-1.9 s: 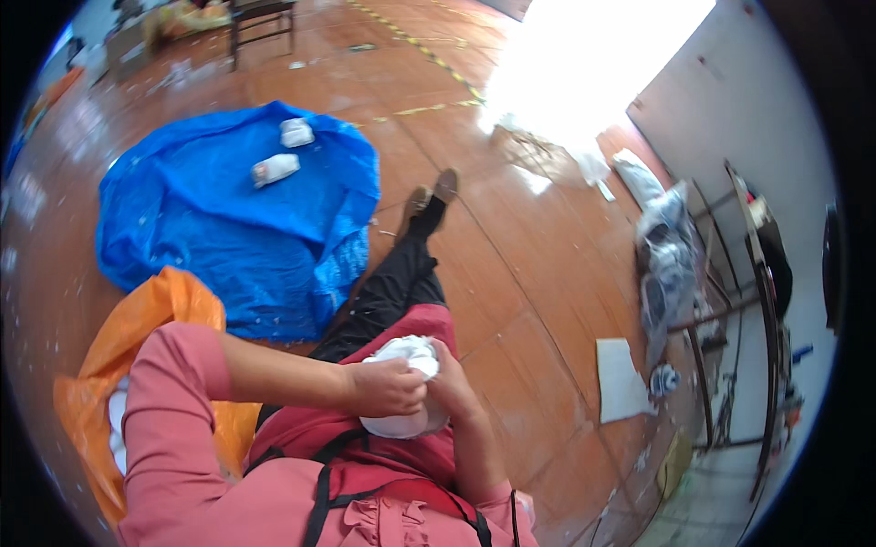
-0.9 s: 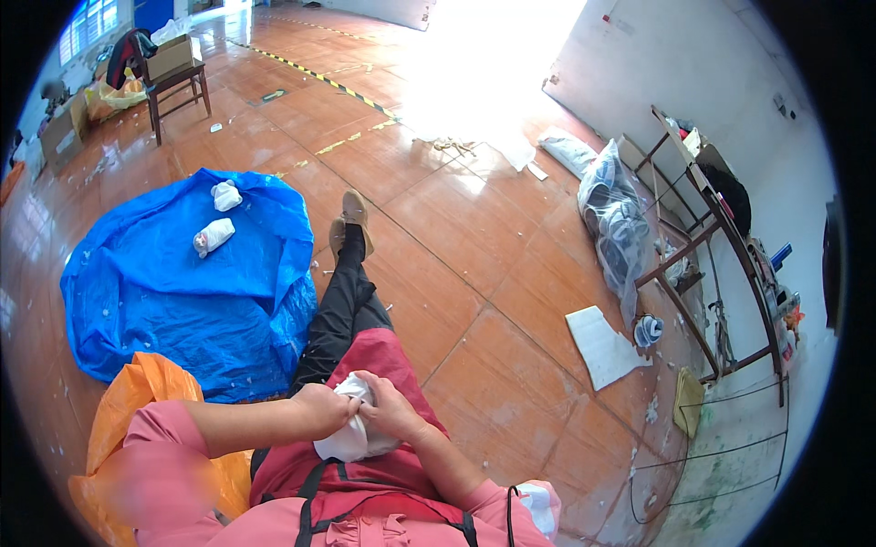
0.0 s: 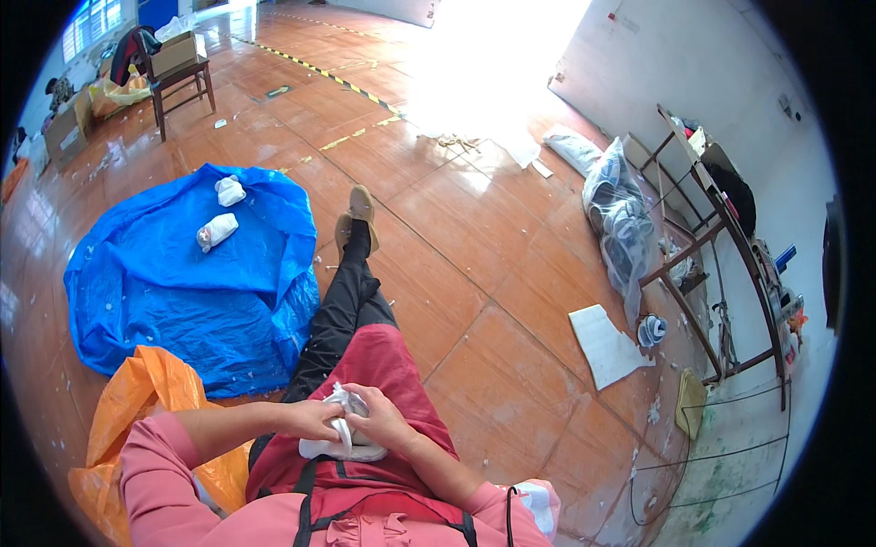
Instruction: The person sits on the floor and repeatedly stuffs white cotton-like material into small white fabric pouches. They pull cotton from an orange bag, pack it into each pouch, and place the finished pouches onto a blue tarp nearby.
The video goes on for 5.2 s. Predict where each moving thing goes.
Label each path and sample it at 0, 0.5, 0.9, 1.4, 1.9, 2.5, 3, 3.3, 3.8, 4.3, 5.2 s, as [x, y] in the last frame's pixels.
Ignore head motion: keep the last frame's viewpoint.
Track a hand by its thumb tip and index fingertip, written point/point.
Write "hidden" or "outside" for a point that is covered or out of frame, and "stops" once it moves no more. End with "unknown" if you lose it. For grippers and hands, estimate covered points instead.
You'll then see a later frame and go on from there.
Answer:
white and gray fabric plush toy shell: [342, 425] [340, 418] [339, 414] [349, 430] [343, 428] [343, 439] [339, 430] [339, 438] [344, 448] stops
left hand: [341, 441]/[343, 421] [347, 398]/[352, 406] [337, 429]/[360, 395] [338, 440]/[361, 420] [331, 433]/[345, 404] [328, 428]/[346, 393] [329, 415]/[344, 385] [335, 419]/[348, 393] [349, 420]/[358, 413] [342, 430]/[346, 409] [330, 428]/[338, 405]
right hand: [349, 415]/[346, 383] [352, 399]/[349, 372] [395, 363]/[386, 350] [364, 386]/[348, 383] [366, 393]/[356, 389] [377, 414]/[344, 383] [380, 418]/[353, 384] [362, 425]/[350, 389] [352, 426]/[354, 411] [355, 431]/[355, 410] [352, 424]/[358, 414]

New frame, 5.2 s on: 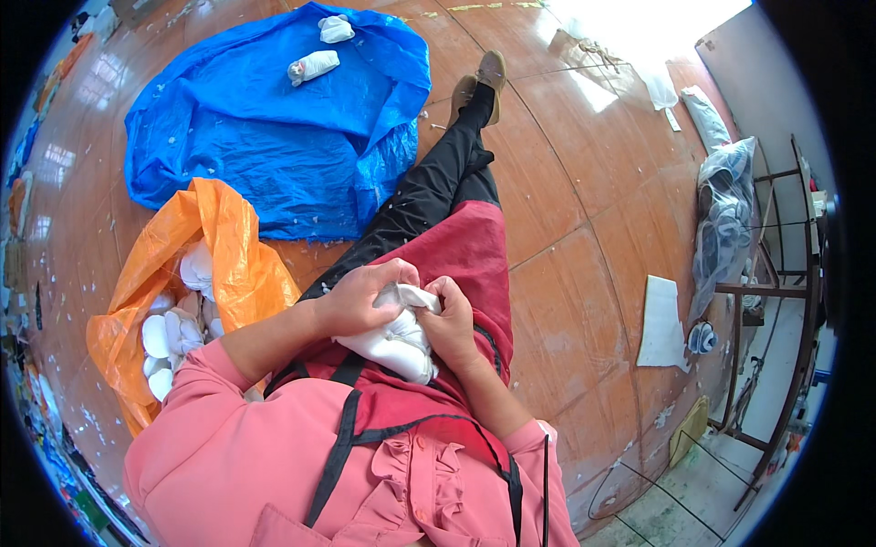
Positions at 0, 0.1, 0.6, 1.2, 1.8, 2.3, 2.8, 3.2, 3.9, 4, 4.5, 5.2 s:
left hand: [394, 308]/[413, 284] [391, 317]/[412, 289] [383, 334]/[409, 298] [384, 341]/[388, 330] [379, 334]/[382, 327] [380, 329]/[383, 295] [380, 308]/[396, 305] [388, 330]/[400, 313] [388, 318]/[390, 311] [387, 317]/[387, 311] [379, 302]/[380, 297] [383, 336]/[385, 309]
right hand: [417, 307]/[428, 297] [416, 306]/[429, 302] [417, 318]/[429, 308] [417, 344]/[418, 331] [415, 337]/[412, 330] [403, 318]/[415, 319] [414, 328]/[420, 324] [407, 328]/[414, 309] [412, 329]/[415, 315] [413, 330]/[414, 316] [401, 329]/[405, 322] [421, 347]/[409, 311]

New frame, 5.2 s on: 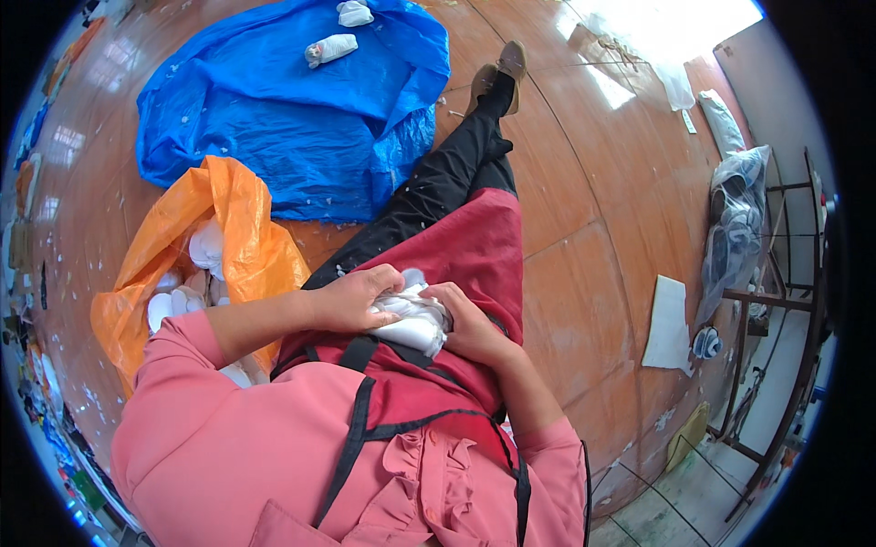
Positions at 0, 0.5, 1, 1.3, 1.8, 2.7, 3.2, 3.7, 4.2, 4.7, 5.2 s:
white and gray fabric plush toy shell: [412, 319] [413, 312] [433, 305] [434, 303] [430, 301] [417, 303] [416, 294] [415, 294] [423, 297] [419, 284] [423, 284]
left hand: [395, 319]/[398, 292] [393, 320]/[410, 276] [418, 321]/[429, 269] [421, 324]/[430, 271] [416, 319]/[418, 266] [410, 311]/[404, 264] [408, 298]/[397, 262] [402, 301]/[396, 258] [405, 305]/[411, 268] [411, 278]/[410, 251] [415, 295]/[420, 278]
right hand: [433, 333]/[423, 295] [424, 311]/[437, 289] [431, 305]/[454, 283] [431, 306]/[454, 283] [444, 316]/[448, 275] [420, 321]/[436, 278] [417, 313]/[438, 274] [413, 316]/[437, 274] [414, 319]/[441, 275] [408, 295]/[439, 269] [413, 285]/[435, 274]

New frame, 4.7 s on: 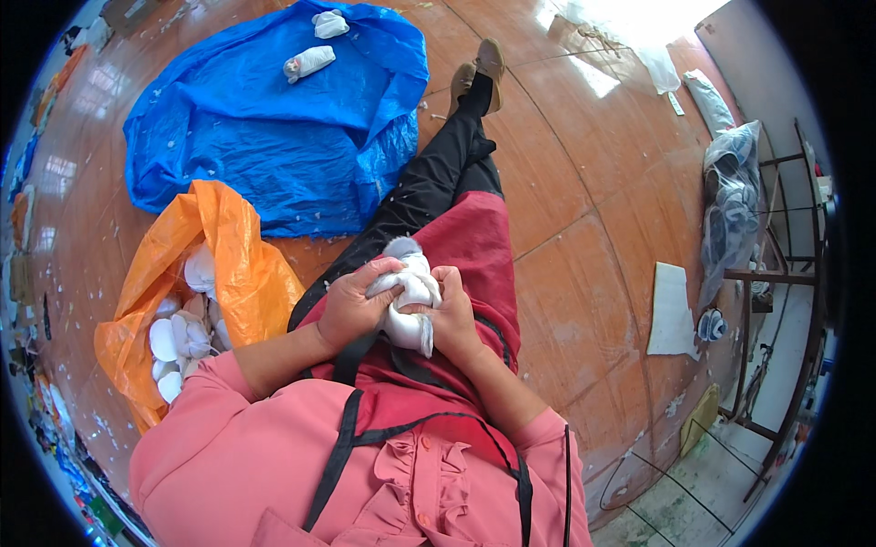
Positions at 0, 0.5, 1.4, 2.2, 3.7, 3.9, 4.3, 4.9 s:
white and gray fabric plush toy shell: [408, 295] [413, 295] [408, 295] [439, 299] [407, 302] [396, 287] [387, 287] [390, 315]
left hand: [400, 290]/[396, 263] [404, 306]/[408, 289] [393, 299]/[403, 286] [428, 335]/[442, 307] [392, 277]/[390, 271] [385, 253]/[386, 253] [382, 247]/[383, 252] [385, 286]/[389, 279]
right hand: [399, 306]/[428, 278] [404, 296]/[425, 283] [413, 300]/[422, 280] [436, 297]/[448, 282] [409, 299]/[424, 305] [406, 293]/[419, 300] [401, 305]/[416, 309] [398, 316]/[403, 313]

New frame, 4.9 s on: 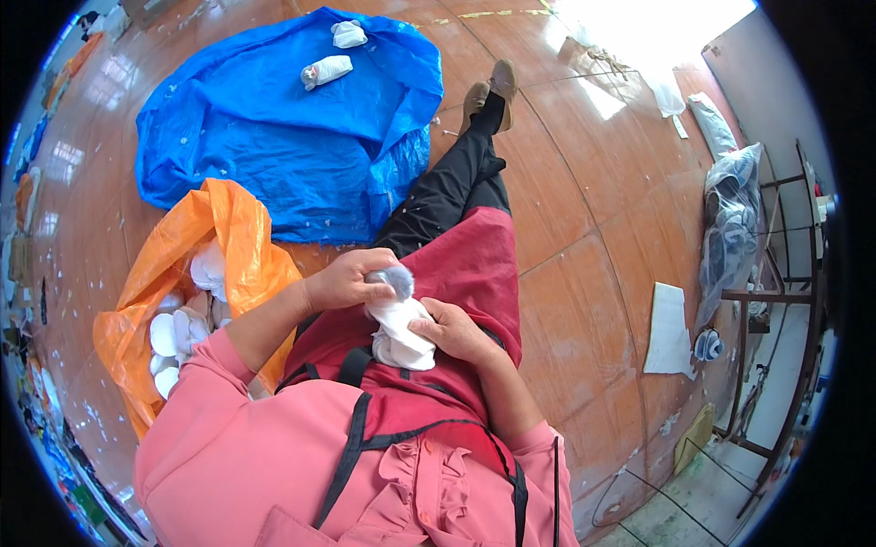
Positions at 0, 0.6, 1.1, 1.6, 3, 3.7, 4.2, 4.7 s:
white and gray fabric plush toy shell: [400, 321] [397, 303] [395, 294] [414, 288] [407, 257] [426, 278] [435, 289] [443, 289]
left hand: [397, 292]/[400, 286] [401, 260]/[397, 271] [397, 240]/[392, 250] [426, 241]/[406, 246] [412, 216]/[397, 227] [428, 241]/[416, 246] [438, 291]/[429, 244] [443, 290]/[437, 244]
right hand: [407, 323]/[411, 321] [411, 300]/[413, 314] [421, 308]/[426, 312] [409, 301]/[423, 273] [403, 286]/[419, 267] [435, 275]/[439, 268] [428, 274]/[418, 275] [431, 281]/[413, 285]

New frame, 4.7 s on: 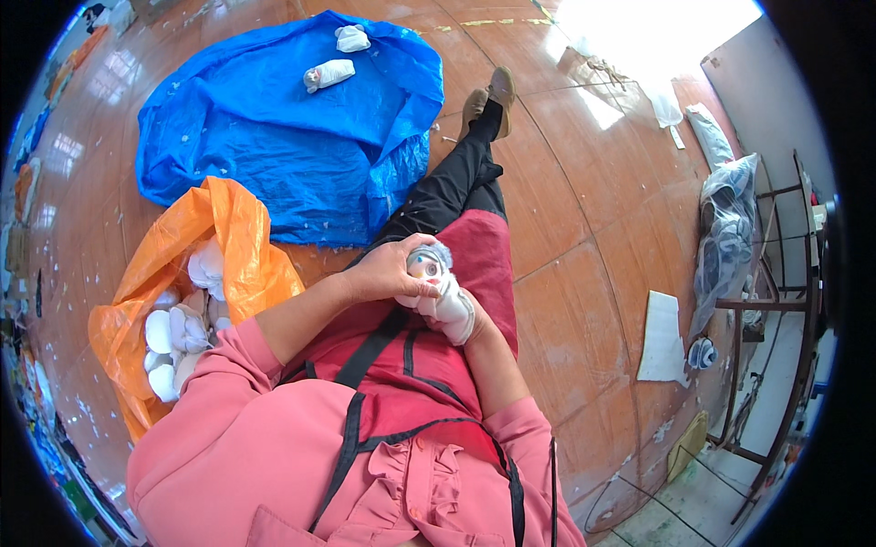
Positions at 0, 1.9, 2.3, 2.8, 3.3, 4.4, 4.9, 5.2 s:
white and gray fabric plush toy shell: [439, 291] [406, 272] [420, 284] [424, 301] [412, 290] [428, 321] [443, 294] [426, 291]
left hand: [440, 292]/[434, 247] [418, 269]/[400, 242] [431, 299]/[437, 269] [425, 310]/[446, 285] [412, 302]/[433, 263] [421, 378]/[438, 380] [449, 318]/[448, 299] [428, 269]/[423, 255]
right hand: [428, 284]/[410, 288] [426, 286]/[427, 262] [431, 285]/[430, 264] [434, 309]/[428, 293] [426, 308]/[433, 278] [440, 319]/[447, 311] [467, 301]/[469, 290] [462, 303]/[463, 298]

